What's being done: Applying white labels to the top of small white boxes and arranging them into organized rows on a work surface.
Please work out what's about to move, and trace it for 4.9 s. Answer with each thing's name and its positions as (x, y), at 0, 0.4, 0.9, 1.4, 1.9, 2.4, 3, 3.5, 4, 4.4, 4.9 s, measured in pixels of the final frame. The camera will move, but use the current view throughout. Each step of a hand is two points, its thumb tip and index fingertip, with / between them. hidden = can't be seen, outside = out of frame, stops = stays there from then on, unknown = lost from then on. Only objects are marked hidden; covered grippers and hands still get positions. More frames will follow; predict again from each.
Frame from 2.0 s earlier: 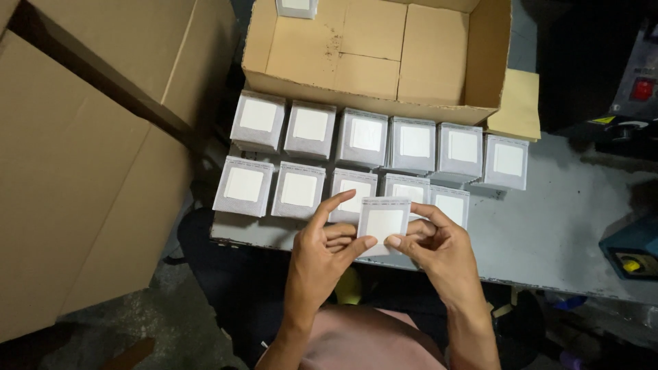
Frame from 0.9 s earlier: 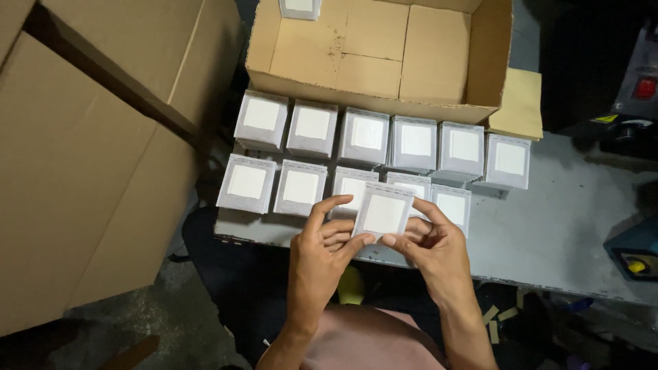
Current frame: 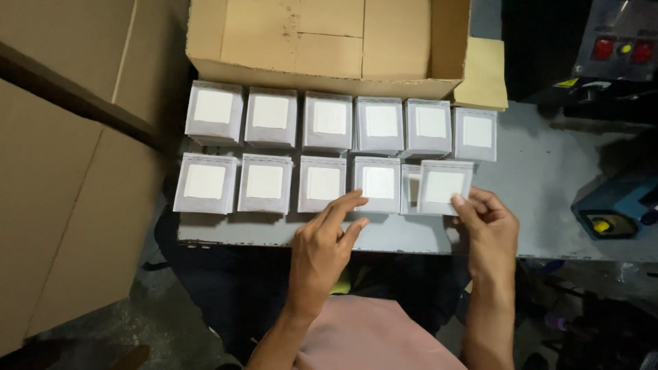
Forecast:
white square sachet with label: (444, 188) (424, 188) stops
left hand: (365, 221)/(363, 202) (375, 218)/(378, 199) (377, 219)/(380, 200) (375, 219)/(380, 200) (377, 220)/(381, 200) (380, 220)/(384, 200) (382, 222)/(383, 202) (381, 222)/(382, 202) (380, 222)/(380, 200) (371, 219)/(371, 198) (306, 212)/(307, 202)
right hand: (455, 198)/(460, 190) (437, 197)/(448, 186) (435, 198)/(446, 187) (421, 199)/(447, 180) (424, 199)/(439, 184) (400, 218)/(434, 186) (404, 214)/(439, 190) (401, 215)/(440, 193) (410, 220)/(448, 192) (390, 212)/(390, 194) (326, 215)/(323, 204)

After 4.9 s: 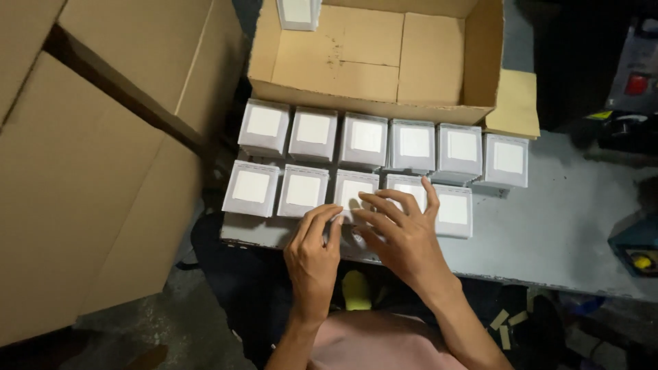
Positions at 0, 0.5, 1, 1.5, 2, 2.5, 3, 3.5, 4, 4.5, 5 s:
white square sachet with label: (297, 10) (297, 10) (297, 10) (291, 7) (290, 6) (326, 81) (361, 209) (367, 228) (368, 206) (364, 206) (371, 226)
left hand: (340, 219)/(342, 210) (335, 219)/(334, 210) (299, 102)/(294, 84) (275, 26)/(283, 13) (271, 15)/outside (309, 60)/(309, 66) (346, 185)/(349, 198) (345, 202)/(354, 217) (368, 228)/(344, 237) (349, 221)/(345, 233) (354, 228)/(356, 227)
right hand: (357, 225)/(356, 213) (349, 226)/(345, 212) (368, 115)/(364, 102) (319, 10)/outside (308, 3)/outside (346, 63)/(350, 53) (382, 183)/(381, 188) (381, 202)/(378, 215) (376, 218)/(393, 182) (377, 224)/(372, 210) (373, 231)/(376, 228)

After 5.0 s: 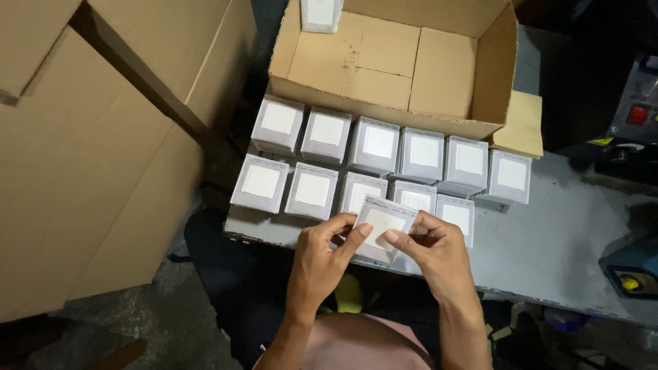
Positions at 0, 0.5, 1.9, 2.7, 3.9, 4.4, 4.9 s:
white square sachet with label: (383, 229) (393, 220) (386, 241) (386, 246) (377, 238) (377, 214) (391, 233)
left hand: (370, 229)/(370, 228) (381, 240)/(376, 241) (375, 235)/(371, 222) (362, 221)/(370, 225) (368, 228)/(364, 200) (367, 225)/(345, 185) (392, 244)/(386, 226)
right hand: (386, 233)/(388, 231) (401, 223)/(401, 215) (390, 228)/(389, 224) (409, 219)/(389, 227) (387, 247)/(387, 242) (384, 237)/(408, 194) (414, 219)/(428, 199)

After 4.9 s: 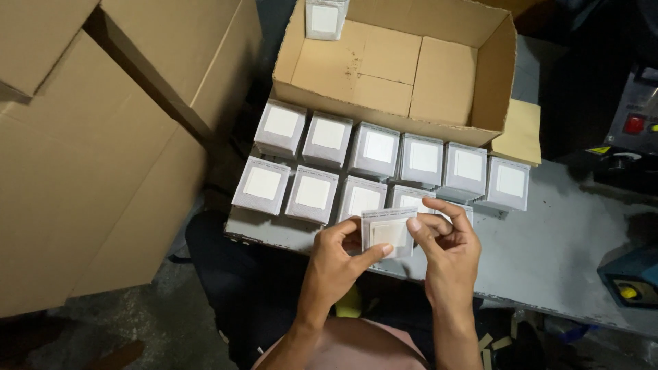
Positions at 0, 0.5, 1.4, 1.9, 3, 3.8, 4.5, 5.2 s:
white square sachet with label: (389, 233) (377, 223) (396, 218) (385, 222) (399, 252) (425, 235) (489, 226) (460, 223)
left hand: (390, 246)/(384, 228) (369, 223)/(368, 221) (391, 242)/(385, 235) (367, 229)/(369, 240) (394, 240)/(387, 242) (406, 260)/(397, 249) (413, 254)/(415, 239) (416, 252)/(418, 235)
right hand: (412, 222)/(426, 202) (398, 234)/(411, 213) (397, 238)/(418, 204) (413, 234)/(404, 217) (412, 239)/(412, 241) (430, 239)/(437, 231) (506, 234)/(510, 227) (476, 225)/(485, 219)

